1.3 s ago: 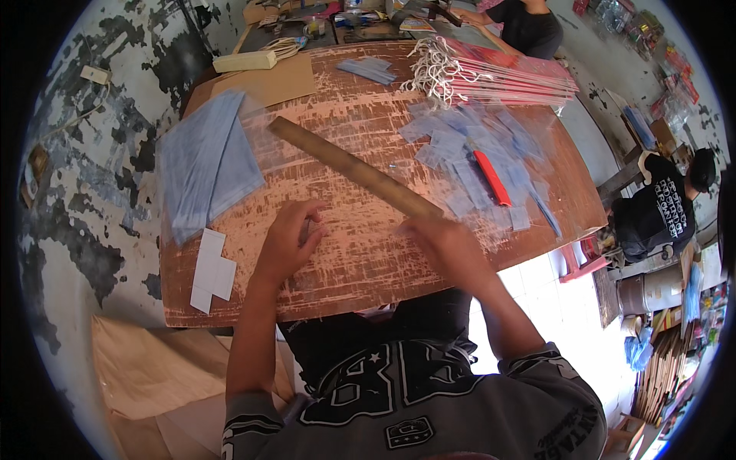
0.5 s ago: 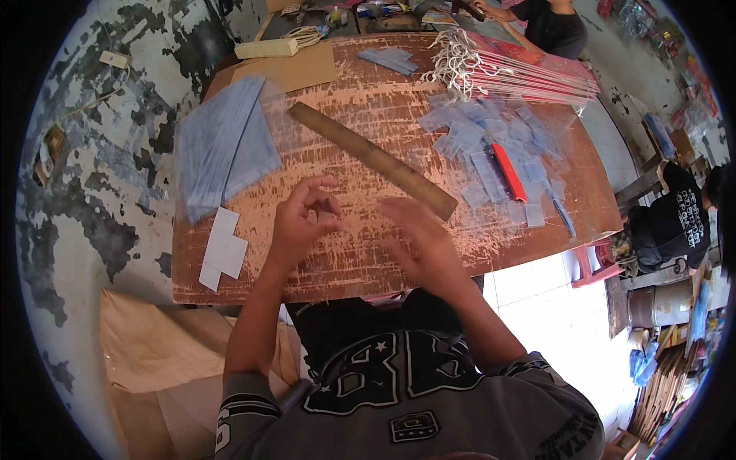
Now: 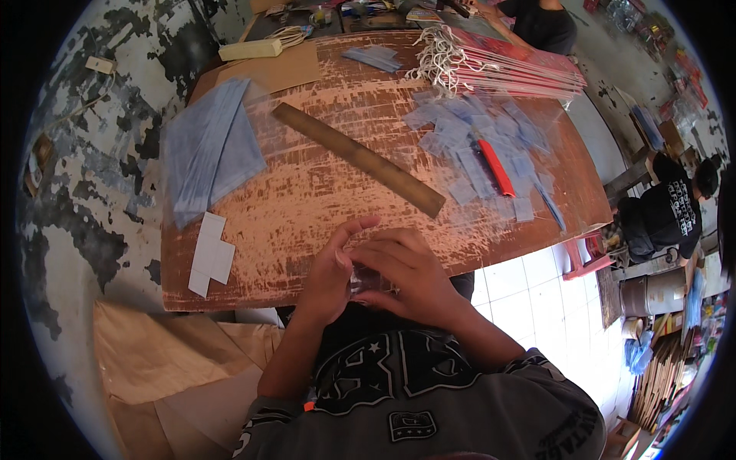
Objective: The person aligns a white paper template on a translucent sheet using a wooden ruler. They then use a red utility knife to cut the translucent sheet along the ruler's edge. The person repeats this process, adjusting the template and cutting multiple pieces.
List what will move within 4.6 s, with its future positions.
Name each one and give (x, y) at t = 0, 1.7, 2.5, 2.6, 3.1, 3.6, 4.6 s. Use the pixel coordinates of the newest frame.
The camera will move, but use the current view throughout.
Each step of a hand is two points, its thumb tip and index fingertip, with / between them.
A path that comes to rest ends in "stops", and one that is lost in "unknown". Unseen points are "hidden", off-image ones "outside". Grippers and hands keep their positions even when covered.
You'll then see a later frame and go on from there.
long translucent plastic strips: (209, 149) (209, 149) (209, 149) (207, 145) (210, 142) (203, 140) (313, 177)
small stack of clear plastic pieces: (367, 279) (390, 280) (471, 187) (461, 196) (463, 196) (461, 196) hidden
left hand: (342, 256)/(371, 221) (366, 280)/(389, 265) (214, 192)/(205, 187) (207, 182)/(191, 177) (217, 178)/(183, 173) (194, 163)/(173, 159) (223, 215)/(222, 216)
right hand: (358, 301)/(352, 255) (386, 278)/(378, 241) (462, 185)/(467, 159) (455, 193)/(457, 167) (455, 194)/(459, 168) (455, 195)/(458, 171) (453, 181)/(449, 161)

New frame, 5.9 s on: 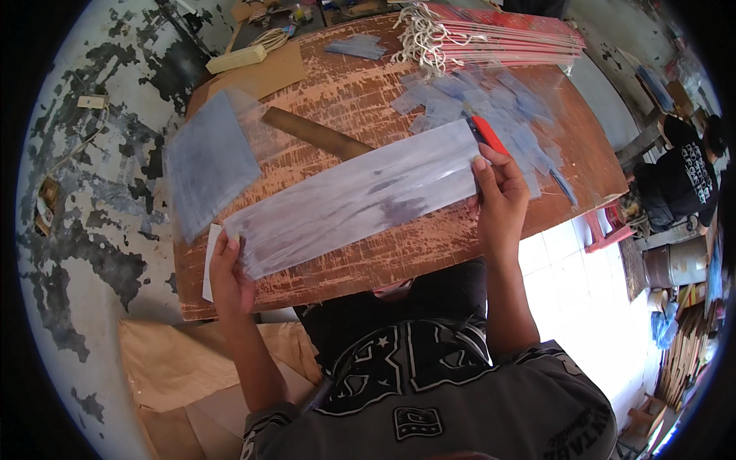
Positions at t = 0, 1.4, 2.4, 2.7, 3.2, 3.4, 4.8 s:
white paper template: (210, 259) (210, 259) (198, 268) (206, 264) (207, 259) (193, 249) (361, 221)
long translucent plastic strips: (357, 198) (315, 242) (313, 254) stops
left hand: (231, 240)/(230, 221) (202, 272)/(202, 258) (200, 276)/(203, 279) (200, 265)/(194, 266) (187, 260)/(182, 262) (165, 251)/(164, 252) (332, 209)/(335, 200)
right hand: (478, 159)/(477, 149) (419, 234)/(419, 214) (449, 200)/(454, 219) (449, 207)/(453, 222) (436, 218)/(444, 228) (433, 217)/(440, 226) (388, 212)/(392, 194)

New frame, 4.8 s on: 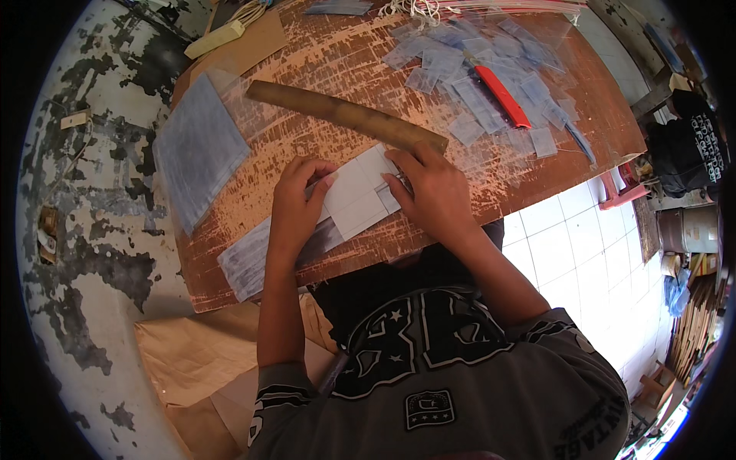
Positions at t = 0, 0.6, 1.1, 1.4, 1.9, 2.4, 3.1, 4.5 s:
white paper template: (358, 193) (357, 193) (358, 193) (358, 192) (358, 191) (357, 191) (344, 197) (341, 196)
left hand: (329, 180)/(331, 170) (331, 180)/(333, 171) (333, 179)/(333, 171) (332, 179)/(332, 171) (331, 181)/(331, 173) (336, 179)/(335, 170) (323, 238)/(315, 217) (349, 236)/(320, 219)
right hand: (389, 178)/(393, 157) (390, 179)/(394, 156) (390, 180)/(395, 160) (391, 179)/(395, 159) (390, 181)/(394, 166) (372, 204)/(397, 168) stops

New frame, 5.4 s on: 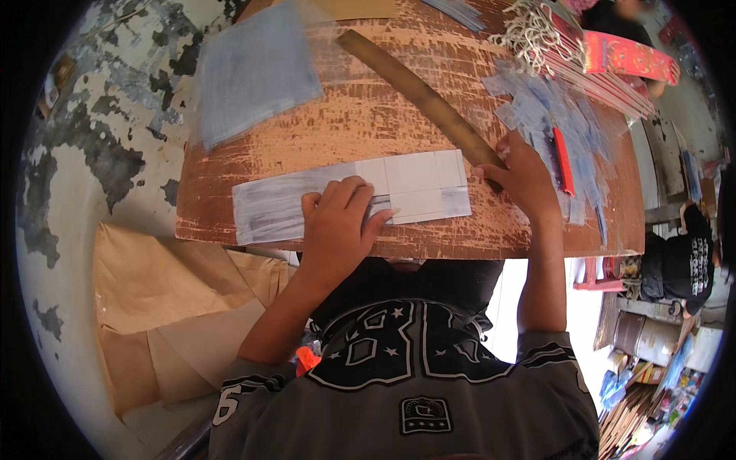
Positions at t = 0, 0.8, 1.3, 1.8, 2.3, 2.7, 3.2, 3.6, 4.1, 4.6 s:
wooden ruler: (429, 101) (401, 154) (366, 176) (354, 173) (347, 172) (341, 172) (328, 170) (318, 170) (314, 172) (309, 174)
white paper template: (412, 183) (412, 183) (412, 183) (412, 183) (412, 183) (415, 176) (420, 178) (421, 178) (424, 178) (427, 180)
left hand: (387, 217)/(371, 192) (361, 196)/(357, 164) (357, 191)/(355, 159) (357, 195)/(360, 173) (351, 192)/(352, 176) (349, 197)/(348, 179) (335, 195)/(336, 176) (325, 195)/(327, 175) (321, 195)/(322, 176) (317, 197)/(318, 178)
right hand: (480, 168)/(501, 151) (445, 215)/(432, 229) (398, 243)/(380, 250) (376, 262)/(364, 250) (387, 252)/(389, 253) (429, 205)/(442, 169) (418, 215)/(440, 176) (415, 216)/(438, 178) (415, 215)/(437, 178) (419, 214)/(443, 182)

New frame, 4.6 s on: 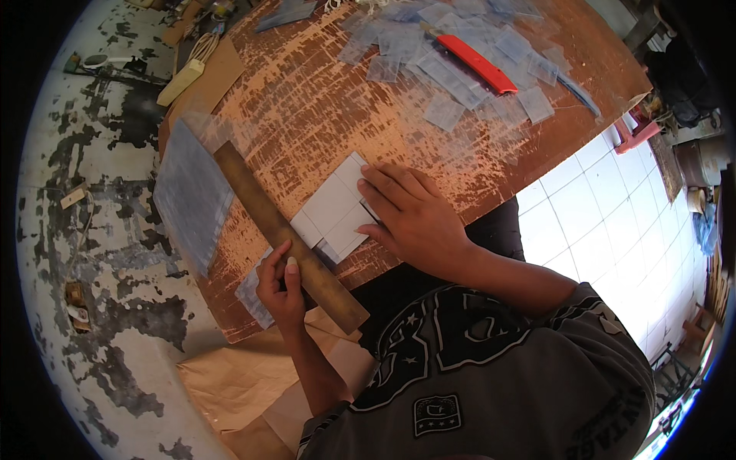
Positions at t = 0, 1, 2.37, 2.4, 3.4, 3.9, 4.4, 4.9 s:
left hand: (291, 263)/(285, 246) (291, 261)/(285, 244) (299, 260)/(291, 242) (299, 261)/(291, 242) (303, 259)/(293, 241) (310, 255)/(298, 238) stops
right hand: (364, 232)/(366, 187) (366, 227)/(367, 186) (365, 212)/(365, 173) (365, 212)/(365, 173) (386, 201)/(372, 172) (350, 229)/(334, 195) (356, 228)/(312, 211) (369, 199)/(344, 168)

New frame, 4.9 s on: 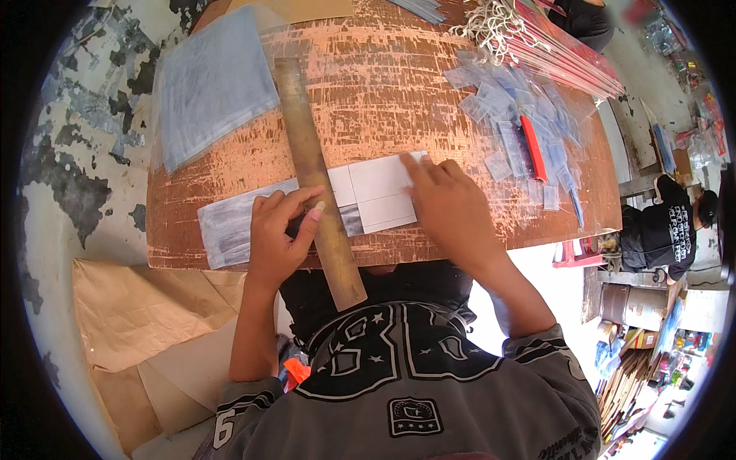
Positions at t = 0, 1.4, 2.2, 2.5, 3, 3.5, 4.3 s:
wooden ruler: (315, 184) (313, 183) (321, 184) (315, 178) (302, 182) (285, 195) (307, 198)
left hand: (321, 211)/(319, 190) (316, 212)/(316, 190) (321, 215)/(321, 193) (319, 213)/(317, 189) (298, 206)/(296, 182) (280, 211)/(264, 183) (320, 225)/(290, 192)
right hand: (405, 194)/(402, 156) (432, 183)/(429, 166) (357, 214)/(345, 182) (360, 206)/(340, 183) stops

